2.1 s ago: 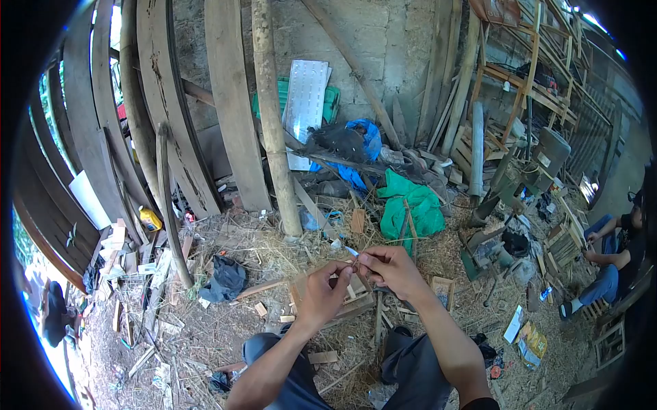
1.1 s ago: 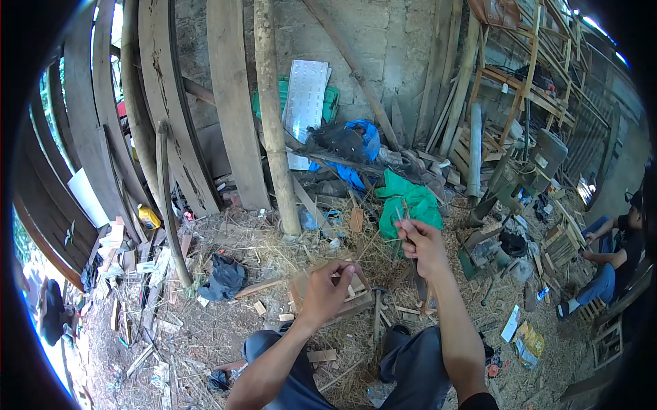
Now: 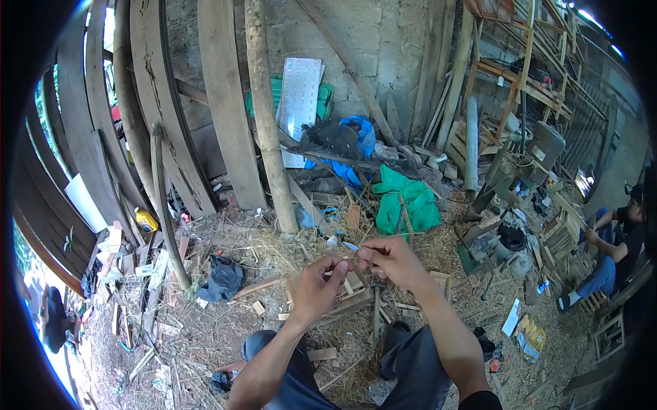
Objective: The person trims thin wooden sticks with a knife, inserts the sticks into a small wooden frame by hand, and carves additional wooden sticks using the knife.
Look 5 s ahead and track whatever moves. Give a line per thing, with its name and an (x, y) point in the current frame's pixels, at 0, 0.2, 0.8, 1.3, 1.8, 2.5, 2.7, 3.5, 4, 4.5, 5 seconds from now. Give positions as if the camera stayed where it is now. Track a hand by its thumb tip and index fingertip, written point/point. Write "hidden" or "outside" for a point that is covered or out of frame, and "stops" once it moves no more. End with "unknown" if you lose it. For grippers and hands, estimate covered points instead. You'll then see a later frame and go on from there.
small knife with dark handle: (374, 261) (385, 266) (394, 264) (391, 270) (389, 268) (393, 265) (396, 261) (391, 267) (394, 260) (387, 267) (377, 267)
right hand: (364, 248)/(358, 250) (369, 246)/(362, 252) (378, 239)/(370, 242) (374, 244)/(366, 246) (371, 246)/(364, 249) (375, 240)/(368, 243) (382, 234)/(376, 237) (375, 244)/(367, 245) (376, 237)/(369, 236) (371, 241)/(363, 243) (363, 248)/(357, 253)

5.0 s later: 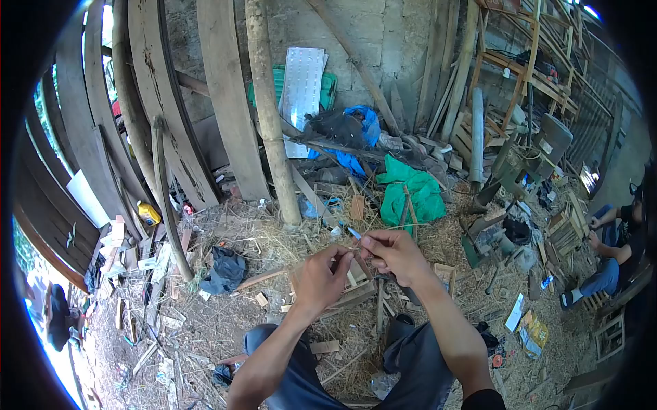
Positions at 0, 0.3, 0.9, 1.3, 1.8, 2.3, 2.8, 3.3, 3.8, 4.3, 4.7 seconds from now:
small knife with dark handle: (381, 260) (370, 261) (378, 257) (398, 253) (391, 258) (391, 259) (387, 258) (392, 255) (397, 254) (390, 256) (412, 250)
right hand: (366, 240)/(360, 245) (358, 253)/(356, 260) (367, 241)/(363, 248) (381, 225)/(374, 229) (371, 237)/(366, 242) (374, 235)/(366, 239) (370, 234)/(362, 237) (376, 230)/(366, 234) (382, 226)/(375, 231) (373, 231)/(364, 230) (398, 217)/(389, 216)

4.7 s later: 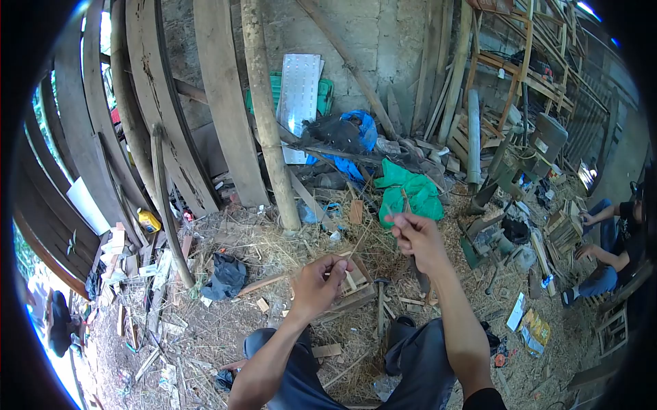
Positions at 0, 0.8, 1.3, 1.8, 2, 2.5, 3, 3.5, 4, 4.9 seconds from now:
small knife with dark handle: (410, 252) (387, 262) (399, 258) (392, 260) (383, 259) (384, 258) (389, 258) (385, 263) (405, 250) (408, 254)
thin wooden stick: (359, 243) (343, 244) (331, 244) (364, 245) (359, 245) (364, 236) (369, 234) (368, 235) (369, 241) (369, 241)
left hand: (345, 262)/(349, 268) (337, 246)/(337, 243) (310, 237)/(315, 237) (352, 267)/(351, 262) (345, 262)/(345, 258) (346, 265)/(346, 261) stops
right hand: (395, 220)/(386, 219) (362, 245)/(361, 241) (376, 240)/(373, 242) (370, 237)/(368, 237) (363, 239)/(357, 232) (369, 238)/(360, 238) (372, 235)/(364, 239) (365, 246)/(359, 249) (388, 223)/(380, 225) (392, 220)/(382, 220)

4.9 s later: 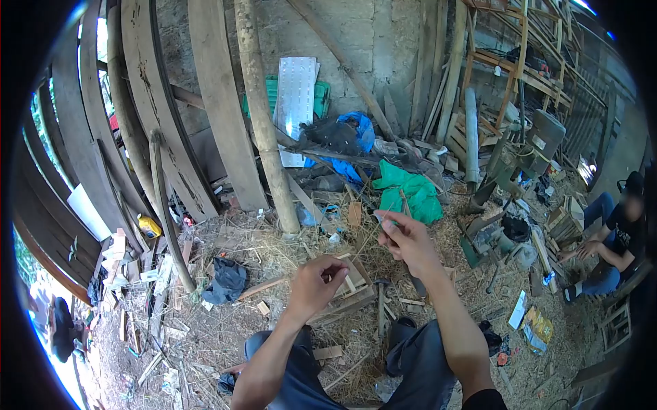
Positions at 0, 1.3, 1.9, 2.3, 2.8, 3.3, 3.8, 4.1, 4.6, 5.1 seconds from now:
small knife with dark handle: (403, 255) (379, 258) (396, 254) (400, 255) (411, 248) (393, 259) (385, 263) (368, 259) (391, 259) (392, 259)
thin wooden stick: (364, 243) (358, 248) (363, 245) (365, 246) (368, 249) (351, 255) (344, 228) (353, 253) (362, 240) (363, 239)
left hand: (344, 271)/(341, 265) (347, 270)/(348, 268) (346, 271)/(350, 270) (346, 272)/(348, 271) (348, 278)/(348, 278) (332, 254)/(335, 251) (336, 261)/(337, 257) (339, 265)/(341, 260) (343, 270)/(342, 265) (339, 269)/(338, 265)
right hand: (386, 222)/(376, 222) (366, 239)/(358, 243) (376, 228)/(367, 233) (381, 224)/(373, 228) (398, 215)/(389, 219) (372, 240)/(369, 243) (371, 232)/(358, 227) (354, 249)/(344, 250) (375, 231)/(366, 234) (376, 231)/(367, 232)

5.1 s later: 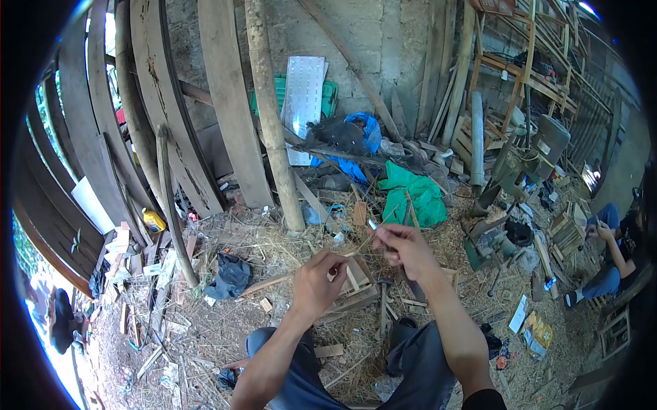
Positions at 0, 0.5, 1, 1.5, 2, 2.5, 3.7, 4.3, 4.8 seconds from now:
small knife with dark handle: (397, 257) (416, 249) (418, 242) (405, 249) (371, 258) (381, 261) (371, 263) (387, 264) (373, 264)
thin wooden stick: (370, 238) (374, 244) (377, 246) (365, 244) (361, 250) (363, 248) (357, 251) (364, 243) (360, 250)
right hand: (383, 230)/(374, 231) (406, 215)/(397, 216) (409, 211)/(401, 214) (384, 222)/(377, 227) (356, 249)/(346, 248) (365, 242)/(358, 246) (359, 253)/(354, 258) (369, 236)/(363, 243) (362, 244)/(359, 250)

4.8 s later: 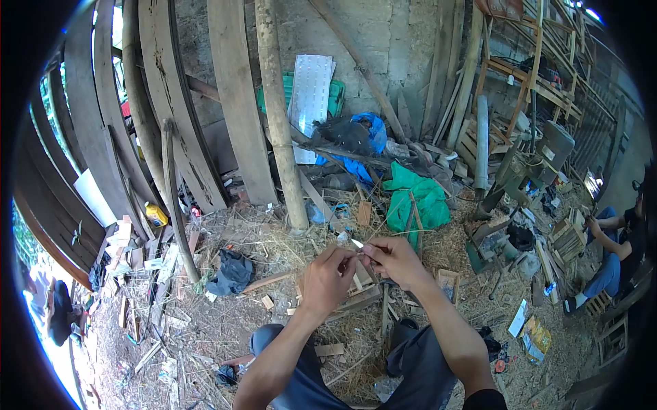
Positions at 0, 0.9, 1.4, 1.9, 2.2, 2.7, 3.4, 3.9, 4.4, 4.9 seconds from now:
small knife with dark handle: (380, 263) (407, 256) (396, 262) (385, 267) (389, 267) (404, 255) (394, 264) (389, 267) (386, 260) (392, 262)
thin wooden stick: (368, 249) (375, 238) (373, 241) (369, 247) (372, 237) (373, 243) (372, 239) (371, 246) (371, 248) (369, 239)
right hand: (370, 243)/(366, 249) (390, 226)/(382, 230) (377, 237)/(371, 241) (373, 248)/(368, 251) (374, 241)/(367, 244) (386, 228)/(380, 233) (376, 240)/(372, 247) (372, 245)/(366, 251) stops

